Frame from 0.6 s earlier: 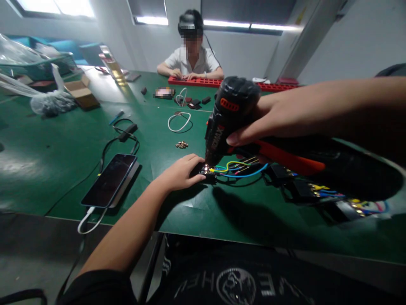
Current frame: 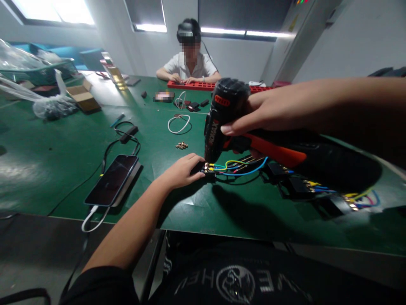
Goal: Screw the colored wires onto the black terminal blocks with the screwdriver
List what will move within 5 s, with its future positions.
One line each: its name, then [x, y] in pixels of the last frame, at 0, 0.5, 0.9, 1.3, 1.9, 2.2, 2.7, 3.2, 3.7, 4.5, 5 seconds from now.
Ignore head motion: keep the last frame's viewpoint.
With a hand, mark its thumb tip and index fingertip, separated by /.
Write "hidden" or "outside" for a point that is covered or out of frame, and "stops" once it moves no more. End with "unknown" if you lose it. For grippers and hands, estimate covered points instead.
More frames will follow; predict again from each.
black and orange cordless screwdriver: [263, 144] [297, 141] [326, 138] [356, 135] [321, 206] [313, 206] [317, 207] stops
black terminal block with attached wires and strip: [230, 167] [231, 166] [232, 166] [235, 165] [239, 163] [240, 162] [242, 157] [246, 155] [256, 150] [259, 147] [268, 144]
left hand: [203, 174]/[206, 163] [202, 174]/[206, 172] [203, 174]/[206, 172] [202, 174]/[207, 172] [201, 170]/[207, 169] [200, 167]/[206, 165] [202, 161]/[205, 152] [206, 157]/[210, 149] [218, 149]/[222, 141] [224, 149]/[226, 140] [233, 148]/[235, 140]

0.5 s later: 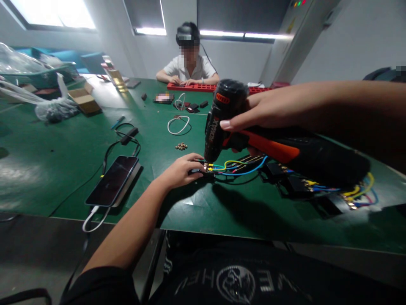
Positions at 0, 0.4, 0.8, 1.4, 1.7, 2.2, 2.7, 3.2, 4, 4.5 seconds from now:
black and orange cordless screwdriver: [292, 140] [320, 138] [349, 135] [319, 205] [312, 205] [315, 206] stops
black terminal block with attached wires and strip: [230, 166] [231, 166] [234, 165] [238, 163] [239, 163] [240, 158] [245, 156] [255, 151] [258, 148] [266, 144]
left hand: [201, 174]/[205, 172] [202, 174]/[206, 173] [201, 174]/[206, 172] [200, 170]/[206, 170] [199, 168]/[205, 166] [201, 161]/[204, 153] [206, 157]/[209, 150] [217, 149]/[221, 142] [223, 149]/[225, 141] [232, 149]/[234, 141]

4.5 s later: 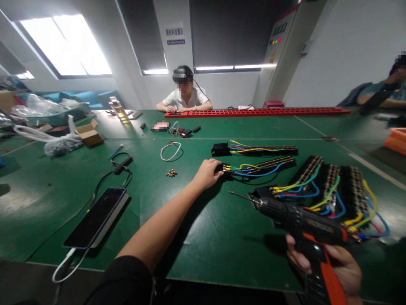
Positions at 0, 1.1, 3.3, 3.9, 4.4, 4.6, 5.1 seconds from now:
black and orange cordless screwdriver: [312, 241] [313, 238] [311, 191] stops
black terminal block with attached wires and strip: [254, 168] [274, 167] [287, 166] stops
left hand: [222, 173]/[223, 165] [256, 176]/[250, 169] [226, 158]/[226, 153] [232, 157]/[235, 149] [235, 155]/[236, 153] stops
right hand: [323, 246]/[291, 237] [325, 234]/[290, 222] [305, 185]/[299, 185] [306, 198]/[310, 196] [305, 197]/[308, 196] [307, 195]/[309, 194] [309, 195]/[311, 190]

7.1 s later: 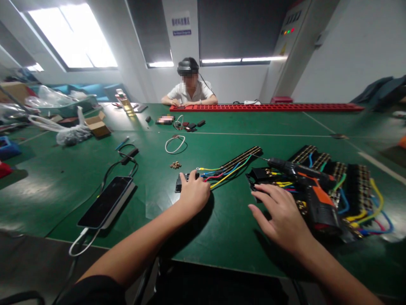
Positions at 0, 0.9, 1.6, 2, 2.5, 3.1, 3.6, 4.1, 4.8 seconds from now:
left hand: [208, 187]/[208, 192] [198, 181]/[197, 174] [194, 187]/[195, 176] [194, 186]/[195, 175] [193, 187]/[194, 175] [189, 183]/[190, 173] stops
right hand: [252, 205]/[252, 194] [216, 192]/[218, 170] [209, 194]/[213, 174] [209, 193]/[213, 173] [208, 194]/[213, 173] [208, 194]/[212, 174] [215, 192]/[217, 184] [216, 193]/[221, 190] [211, 183]/[210, 181]

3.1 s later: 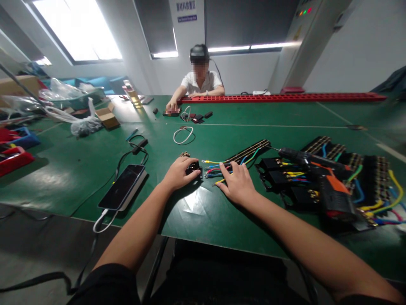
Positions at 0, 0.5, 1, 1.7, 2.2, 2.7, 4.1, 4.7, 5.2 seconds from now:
right hand: [217, 183]/[221, 163] [224, 181]/[226, 174] [225, 181]/[229, 180] [220, 172]/[219, 171] [218, 170]/[220, 170] [218, 169]/[220, 169] [213, 164]/[215, 166] [213, 168]/[215, 164] [212, 169]/[214, 169]

